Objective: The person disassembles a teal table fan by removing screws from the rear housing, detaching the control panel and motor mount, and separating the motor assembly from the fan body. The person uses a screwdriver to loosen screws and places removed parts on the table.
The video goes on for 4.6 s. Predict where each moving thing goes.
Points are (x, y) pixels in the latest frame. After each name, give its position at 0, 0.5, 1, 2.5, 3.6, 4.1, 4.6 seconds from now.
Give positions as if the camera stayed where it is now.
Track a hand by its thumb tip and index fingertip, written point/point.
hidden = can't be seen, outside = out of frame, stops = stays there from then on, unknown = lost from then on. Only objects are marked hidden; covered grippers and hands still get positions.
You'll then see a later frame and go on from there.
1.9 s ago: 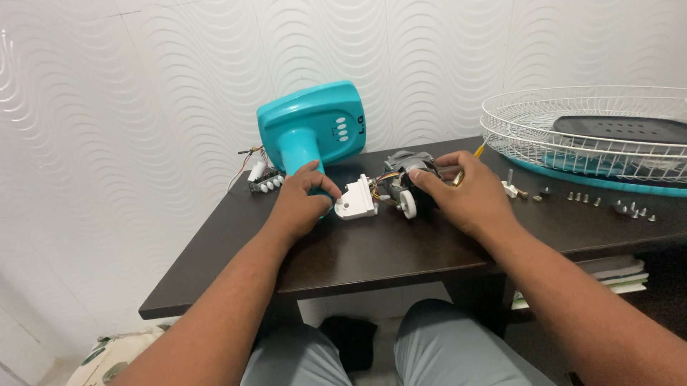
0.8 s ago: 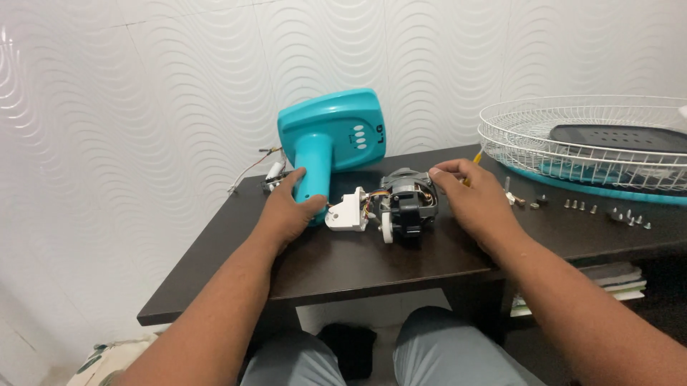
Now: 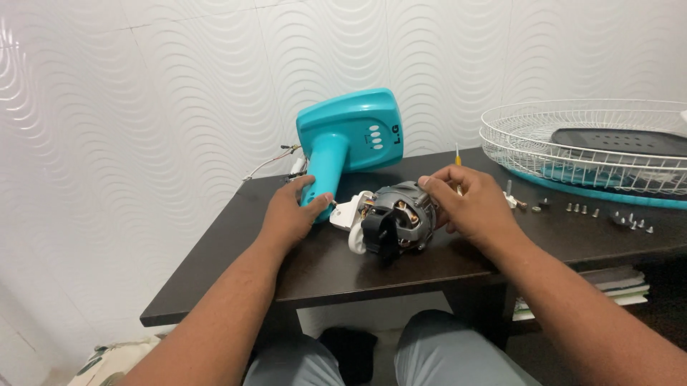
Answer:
teal fan base with neck: (340, 143) (340, 137) (338, 123) (347, 146) stops
metal fan motor with white mount: (397, 218) (381, 222) (377, 208) (343, 213) (340, 213) (340, 213) (345, 212)
yellow-handled screwdriver: (458, 164) (430, 164) (429, 163) (431, 172) (433, 173) (432, 174) (438, 174)
left hand: (330, 196)/(310, 176) (327, 187)/(313, 173) (314, 162)/(317, 171) (319, 180)/(322, 199) (302, 189)/(323, 196) (301, 190)/(322, 197) (310, 186)/(327, 199)
right hand: (424, 181)/(425, 188) (404, 196)/(398, 187) (379, 219)/(411, 186) (401, 211)/(407, 202) (399, 205)/(410, 203) (400, 204)/(411, 207) (409, 210)/(413, 200)

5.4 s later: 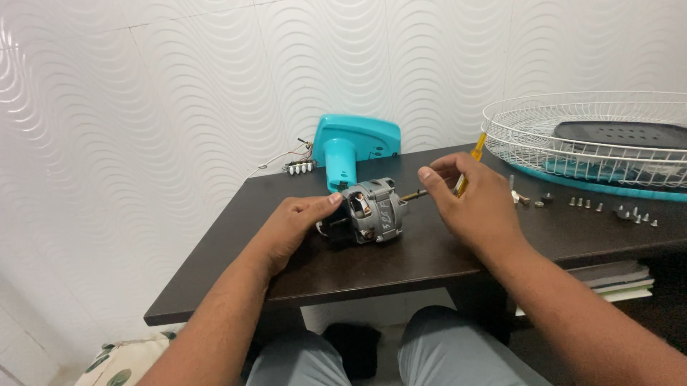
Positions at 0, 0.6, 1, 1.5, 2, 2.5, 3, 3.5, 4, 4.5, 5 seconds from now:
teal fan base with neck: (347, 147) (347, 147) (347, 147) (344, 145) (340, 148) (331, 130) (296, 126) (240, 162) (217, 178) (227, 183) (228, 181)
metal fan motor with white mount: (369, 211) (387, 204) (391, 199) (395, 197) (391, 201) (376, 186) (385, 190) (402, 186) (406, 177) stops
yellow-handled screwdriver: (476, 153) (447, 163) (444, 168) (451, 162) (444, 164) (433, 150) (439, 158) (468, 153) (470, 151) (468, 149) (463, 154)
left hand: (339, 197)/(347, 206) (349, 232)/(358, 200) (338, 209)/(349, 199) (312, 186)/(350, 166) (311, 194)/(343, 182) (308, 168)/(339, 163) (311, 183)/(327, 170) (310, 211)/(326, 186) (320, 205)/(329, 192) (344, 210)/(352, 178) (358, 216)/(360, 194)
right hand: (425, 175)/(437, 173) (400, 211)/(412, 165) (388, 221)/(421, 161) (395, 217)/(420, 170) (395, 219)/(417, 172) (381, 207)/(406, 156) (391, 210)/(413, 157) (424, 179)/(434, 163) (411, 189)/(442, 156) (441, 189)/(441, 152) (436, 187)/(440, 167)

